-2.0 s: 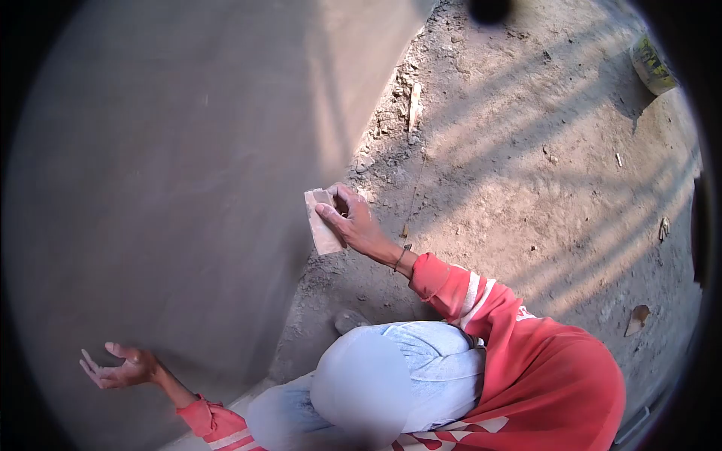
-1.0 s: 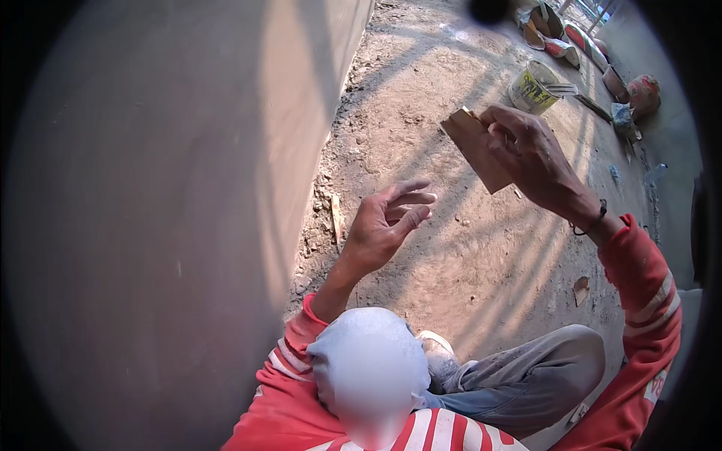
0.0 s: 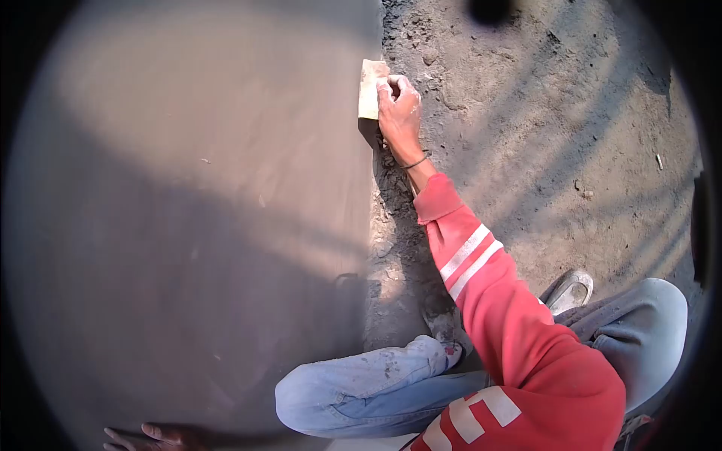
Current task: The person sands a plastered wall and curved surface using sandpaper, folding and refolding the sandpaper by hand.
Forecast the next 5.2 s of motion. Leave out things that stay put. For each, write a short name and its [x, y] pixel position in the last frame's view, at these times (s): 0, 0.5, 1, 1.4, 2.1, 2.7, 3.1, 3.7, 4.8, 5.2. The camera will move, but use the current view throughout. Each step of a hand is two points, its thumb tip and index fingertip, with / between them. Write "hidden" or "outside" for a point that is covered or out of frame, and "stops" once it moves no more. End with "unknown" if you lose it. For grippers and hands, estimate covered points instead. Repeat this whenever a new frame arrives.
folded brown sandpaper: [372, 89] [366, 76] [378, 127] [369, 145] [369, 148] [369, 160] [363, 196] [354, 202] hidden outside
left hand: [141, 426]/[105, 432] [143, 423]/[104, 427] [145, 424]/[110, 429] [144, 424]/[109, 426] [142, 420]/[109, 426] [142, 417]/[108, 424] [140, 415]/[112, 424] [147, 419]/[123, 443] outside/[551, 382] unknown
right hand: [384, 89]/[386, 90] [375, 78]/[378, 80] [388, 124]/[391, 124] [378, 139]/[383, 134] [377, 144]/[383, 134] [378, 144]/[382, 136] [369, 185]/[371, 176] [358, 193]/[362, 182] unknown

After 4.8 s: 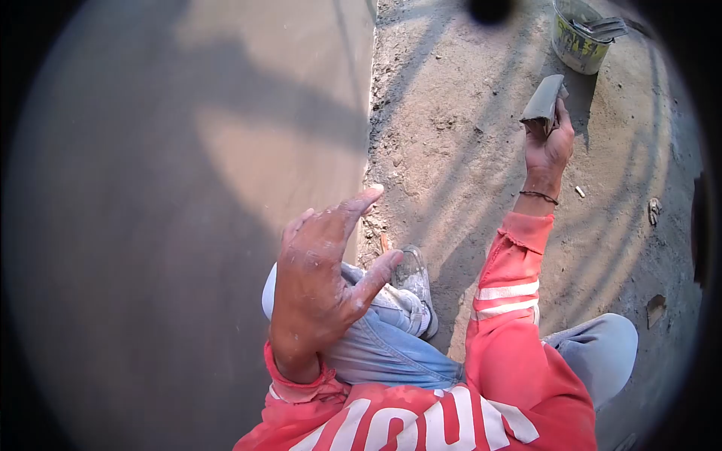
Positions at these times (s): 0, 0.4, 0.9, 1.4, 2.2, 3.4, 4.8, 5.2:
folded brown sandpaper: [543, 105] [465, 102] [381, 128] [369, 104] [362, 141] [356, 188] [360, 99] [338, 174]
left hand: [381, 253]/[359, 195] [415, 212]/[413, 140] [303, 152]/[283, 112] [108, 135]/[83, 108] [113, 128]/[89, 104] [115, 137]/[90, 116] [111, 139]/[89, 113] [107, 139]/[87, 114]
right hand: [560, 103]/[550, 89] [474, 89]/[468, 86] [386, 119]/[385, 123] [373, 99]/[377, 103] [367, 135]/[371, 138] [361, 187]/[367, 179] [364, 96]/[367, 102] [342, 169]/[346, 165]

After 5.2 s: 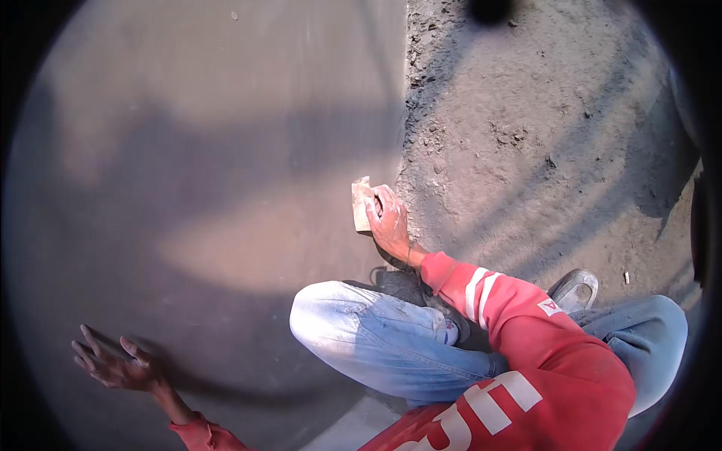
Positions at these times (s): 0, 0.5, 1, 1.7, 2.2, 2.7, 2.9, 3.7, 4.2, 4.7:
folded brown sandpaper: [363, 204] [366, 239] [497, 45] [511, 17] outside [392, 105] [402, 2] [394, 147] [397, 158] [395, 178]
left hand: [117, 336]/[83, 326] [117, 339]/[82, 330] [108, 362]/[78, 355] [123, 354]/[114, 331] [87, 321]/[69, 319] [72, 294]/[45, 302] [75, 285]/[49, 293] [78, 273]/[55, 273] [82, 280]/[58, 272] unknown
right hand: [368, 197]/[373, 188] [371, 225]/[375, 217] [516, 34]/[497, 31] [522, 3]/[514, 3] outside [399, 90]/[404, 91] outside/[413, 7] [399, 133]/[407, 133] [403, 150]/[409, 140] [401, 164]/[409, 155]

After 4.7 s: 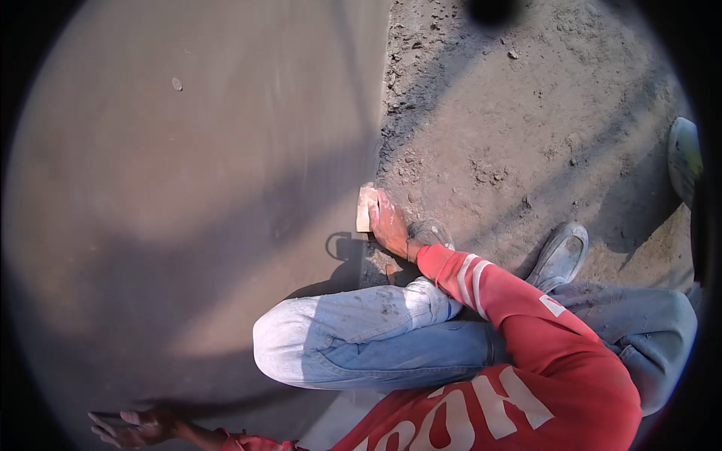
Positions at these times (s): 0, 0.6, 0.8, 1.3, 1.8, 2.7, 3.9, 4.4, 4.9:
folded brown sandpaper: [367, 209] [363, 227] [383, 127] [375, 145] [370, 180] [353, 141] [445, 20] outside outside
right hand: [372, 196]/[380, 182] [369, 211]/[378, 191] [386, 124]/[394, 118] [379, 144]/[386, 141] [375, 174]/[383, 171] [359, 128]/[368, 130] [446, 6]/[442, 9] outside outside

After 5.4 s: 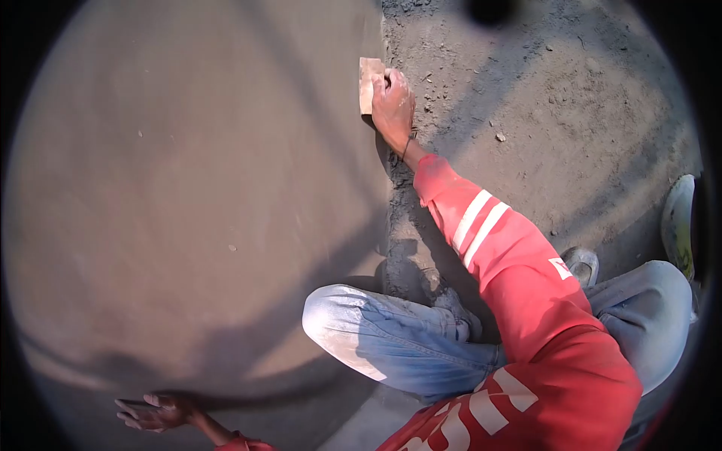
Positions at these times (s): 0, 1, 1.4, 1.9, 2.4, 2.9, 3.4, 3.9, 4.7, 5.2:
folded brown sandpaper: [371, 86] [385, 191] [388, 103] [392, 184] [395, 236] [391, 235] [386, 193] [387, 151] [378, 247] [369, 183]
left hand: [142, 395]/[118, 402] [150, 383]/[125, 386] [156, 366]/[133, 368] [156, 365]/[135, 367] [152, 365]/[133, 370] [145, 366]/[127, 374] [148, 376]/[126, 380] [148, 376]/[126, 379] [144, 389]/[119, 390] [154, 408]/[131, 415]
right hand: [377, 82]/[382, 82] [389, 182]/[395, 177] [393, 101]/[402, 99] [397, 180]/[404, 174] [399, 228]/[407, 216] [396, 225]/[404, 210] [390, 192]/[398, 180] [389, 153]/[397, 147] [380, 241]/[387, 224] [375, 176]/[380, 167]

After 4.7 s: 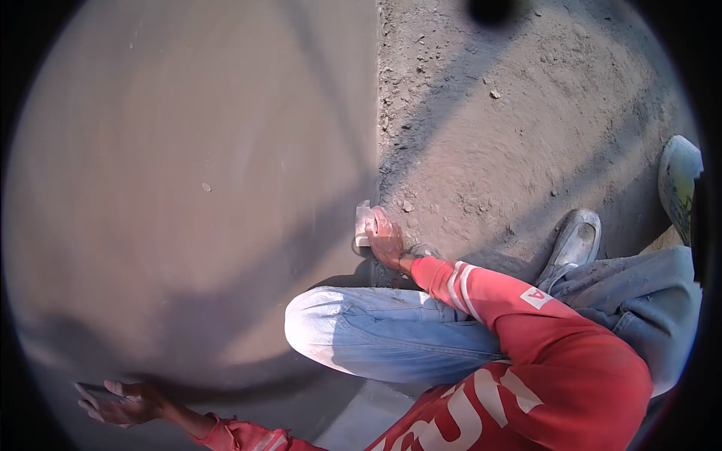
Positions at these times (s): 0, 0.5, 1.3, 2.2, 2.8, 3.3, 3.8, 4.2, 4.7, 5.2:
folded brown sandpaper: [364, 224] [355, 146] [361, 218] [363, 107] [360, 104] [347, 56] [349, 60] [334, 62] [365, 121] [369, 226]
left hand: [103, 382]/[78, 383] [116, 406]/[93, 414] [120, 429]/[102, 444] [126, 390]/[103, 396] [121, 393]/[98, 398] [119, 396]/[97, 404] [117, 400]/[94, 408] [115, 399]/[90, 408] [114, 400]/[91, 411] [114, 395]/[91, 404]
right hand: [366, 217]/[374, 199] [362, 138]/[367, 130] [364, 195]/[366, 184] [368, 112]/[376, 108] [363, 107]/[372, 103] [351, 59]/[359, 59] [349, 60]/[357, 60] [343, 47]/[349, 49] [370, 115]/[374, 111] [372, 215]/[379, 200]

